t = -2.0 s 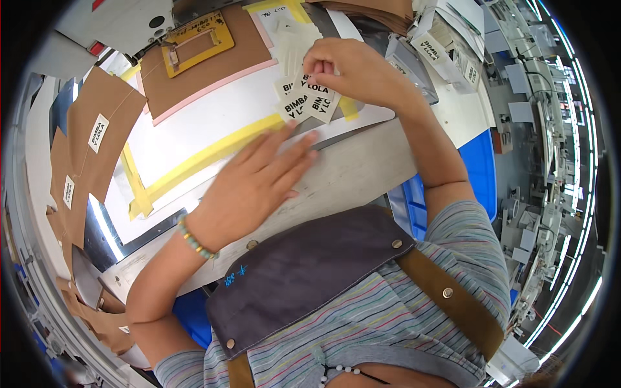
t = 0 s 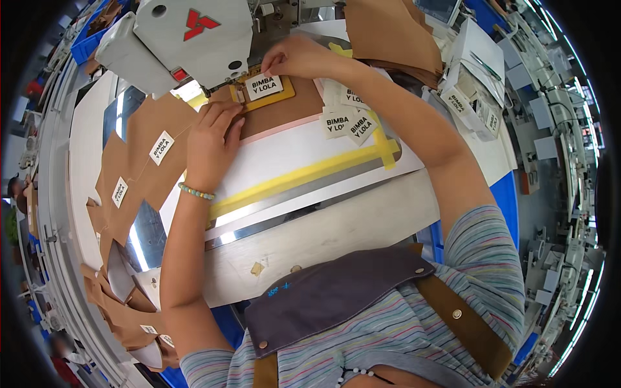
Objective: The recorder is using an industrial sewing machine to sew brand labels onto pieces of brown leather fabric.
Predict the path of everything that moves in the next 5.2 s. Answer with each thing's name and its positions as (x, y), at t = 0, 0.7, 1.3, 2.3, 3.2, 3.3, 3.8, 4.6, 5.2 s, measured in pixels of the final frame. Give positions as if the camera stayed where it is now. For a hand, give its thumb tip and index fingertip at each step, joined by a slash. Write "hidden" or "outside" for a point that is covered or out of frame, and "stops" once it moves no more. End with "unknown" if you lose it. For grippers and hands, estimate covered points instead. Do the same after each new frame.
white BIMBA Y LOLA label: (264, 85) (261, 89) (261, 91) (257, 92) (255, 92) (252, 91) (250, 77) (247, 87) (233, 98)
left hand: (237, 121)/(239, 108) (252, 125)/(249, 96) (246, 119)/(245, 97) (239, 122)/(232, 99) (225, 127)/(221, 105) (223, 127)/(220, 106) (224, 130)/(221, 106) (237, 123)/(235, 96) (236, 124)/(238, 104)
right hand: (267, 76)/(267, 73) (279, 77)/(273, 77) (290, 83)/(278, 87) (278, 97)/(255, 99) (276, 94)/(255, 99) (275, 91)/(255, 97) (273, 84)/(254, 86) (346, 26)/(332, 23) (341, 31)/(328, 30)

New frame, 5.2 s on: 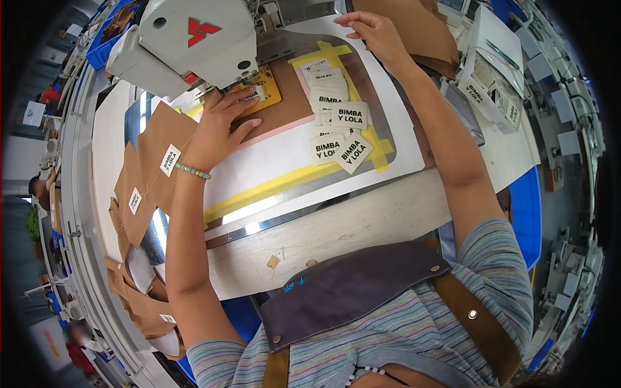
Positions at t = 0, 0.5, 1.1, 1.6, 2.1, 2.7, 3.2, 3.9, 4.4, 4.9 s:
white BIMBA Y LOLA label: (249, 96) (252, 92) (247, 87) (247, 87) (270, 87) hidden hidden hidden (180, 139) (180, 139)
brown leather piece: (270, 113) (270, 113) (253, 105) (252, 109) (272, 108) (184, 126) (199, 116) (189, 119) (183, 139) (183, 139)
brown leather piece: (412, 29) (412, 29) (412, 29) (412, 29) (412, 29) (412, 29) (412, 29) (399, 21) (401, 17) (395, 8)
left hand: (253, 122)/(254, 102) (254, 117)/(253, 98) (224, 125)/(211, 104) (228, 130)/(215, 106) (243, 117)/(233, 117) (170, 176)/(167, 177) (201, 142)/(195, 116) (205, 144)/(194, 124) (264, 123)/(265, 108) (368, 43)/(362, 28)
right hand: (353, 24)/(339, 24) (352, 25)/(337, 25) (348, 31)/(336, 30) (309, 84)/(299, 71) (293, 112)/(289, 100) (328, 73)/(326, 66) (352, 81)/(351, 75) (391, 55)/(384, 38) (390, 34)/(385, 28) (381, 42)/(380, 35)

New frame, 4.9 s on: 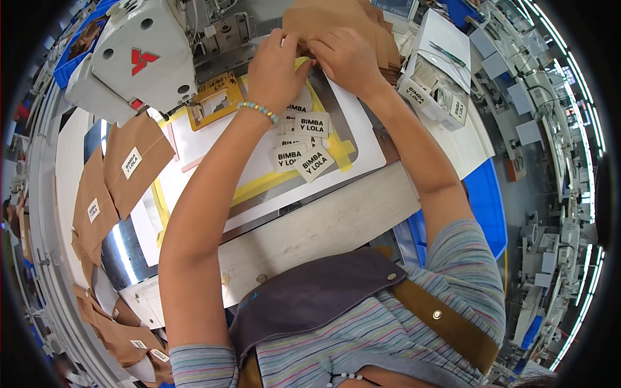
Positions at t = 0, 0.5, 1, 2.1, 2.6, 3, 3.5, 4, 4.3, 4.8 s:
brown leather piece: (330, 19) (325, 33) (322, 15) (231, 122) (220, 129) (215, 134) (218, 131) (224, 127) (222, 127) (227, 130)
left hand: (306, 57)/(300, 43) (279, 71)/(287, 64) (258, 38)/(262, 31) (200, 159)/(201, 145) (194, 175)/(193, 153) (197, 183)/(192, 160) (203, 183)/(199, 161) (195, 182)/(190, 155) stops
right hand: (320, 54)/(318, 48) (346, 59)/(331, 43) (359, 28)/(349, 16) (283, 94)/(262, 90) (277, 141)/(265, 114) (280, 147)/(266, 117) (282, 146)/(272, 118) (278, 148)/(272, 117) (279, 150)/(269, 122) (284, 139)/(274, 111)

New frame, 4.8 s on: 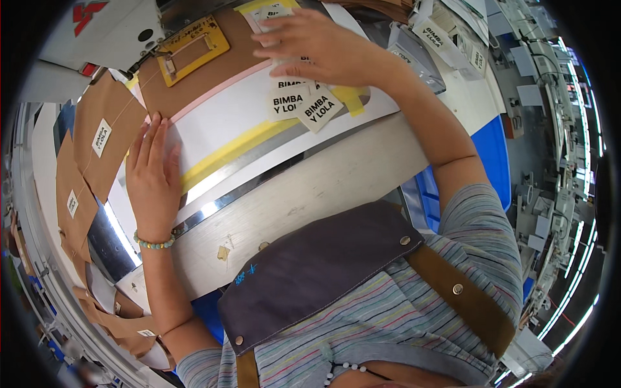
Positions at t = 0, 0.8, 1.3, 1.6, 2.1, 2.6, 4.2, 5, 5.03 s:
white BIMBA Y LOLA label: (318, 109) (229, 43) (191, 54) (189, 57) (190, 57) (191, 56) (179, 65) stops
brown leather piece: (202, 80) (187, 78) stops
left hand: (169, 148)/(163, 120) (183, 122)/(176, 95) (172, 92)/(169, 76) (178, 94)/(172, 74) (184, 97)/(181, 66) (185, 97)/(182, 68) (177, 97)/(164, 73) (163, 107)/(154, 86) (160, 109)/(152, 88)
right hand: (275, 82)/(260, 50) (245, 33)/(241, 30) (190, 41)/(189, 39) (190, 44)/(189, 42) (193, 48)/(188, 47) (212, 42)/(205, 42) (203, 61)/(181, 66) (213, 54)/(189, 67) (212, 54)/(188, 67)

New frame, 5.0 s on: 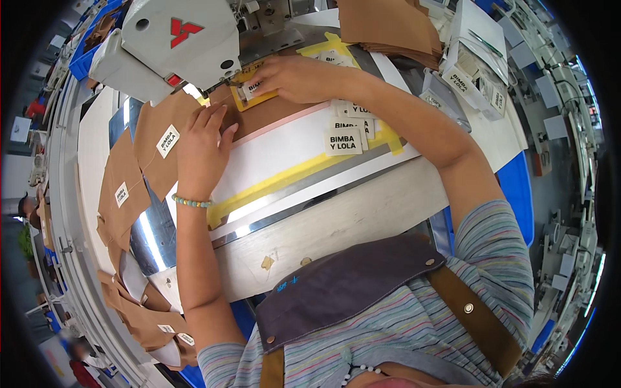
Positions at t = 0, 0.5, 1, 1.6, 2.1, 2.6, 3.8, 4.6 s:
white BIMBA Y LOLA label: (252, 89) (248, 79) (260, 72) (233, 97) (238, 93) (240, 90) (238, 87) (256, 85)
brown leather piece: (264, 113) (264, 113) (264, 113) (264, 113) (264, 113) (264, 113) (251, 108) (261, 112)
left hand: (230, 126)/(224, 106) (214, 130)/(213, 112) (225, 132)/(221, 113) (224, 119)/(217, 96) (237, 127)/(238, 98) (243, 125)/(242, 97) (212, 135)/(199, 110) (232, 113)/(222, 113)
right hand: (279, 87)/(256, 94) (274, 80)/(253, 86) (335, 159)/(323, 163) (496, 305)/(493, 307) (535, 291)/(532, 297) (577, 279)/(571, 292) (518, 326)/(491, 359) (286, 123)/(299, 104)

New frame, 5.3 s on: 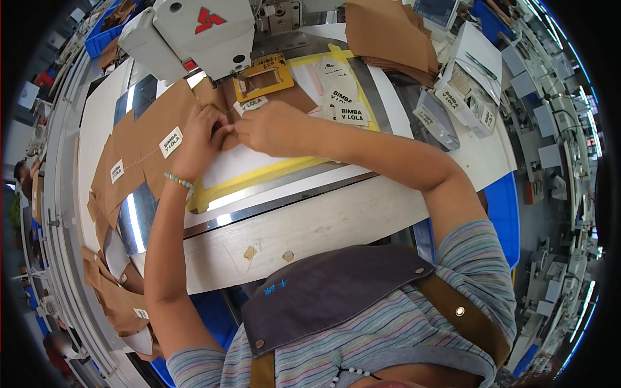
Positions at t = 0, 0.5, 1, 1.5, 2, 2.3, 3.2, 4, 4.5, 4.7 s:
white BIMBA Y LOLA label: (251, 105) (170, 131) (162, 124) stops
brown leather piece: (260, 101) (174, 124) (164, 121) stops
brown leather piece: (390, 36) (390, 36) (380, 26) (386, 21) (391, 17) (390, 22) (364, 35) (271, 99) stops
left hand: (227, 126)/(220, 126) (151, 156)/(145, 160) (143, 140)/(137, 140) (315, 90)/(317, 75) (358, 41)/(359, 34) (344, 43)/(353, 38) (317, 94)/(322, 85) (225, 135)/(228, 121) (234, 153)/(234, 126) (225, 153)/(226, 127)
right hand: (254, 137)/(255, 135) (300, 88)/(305, 83) (381, 53)/(377, 41) (385, 40)/(380, 36) (388, 46)/(384, 39) (411, 48)/(408, 40) (394, 54)/(390, 48) (317, 99)/(308, 91) (321, 131)/(315, 101) (325, 127)/(317, 97)

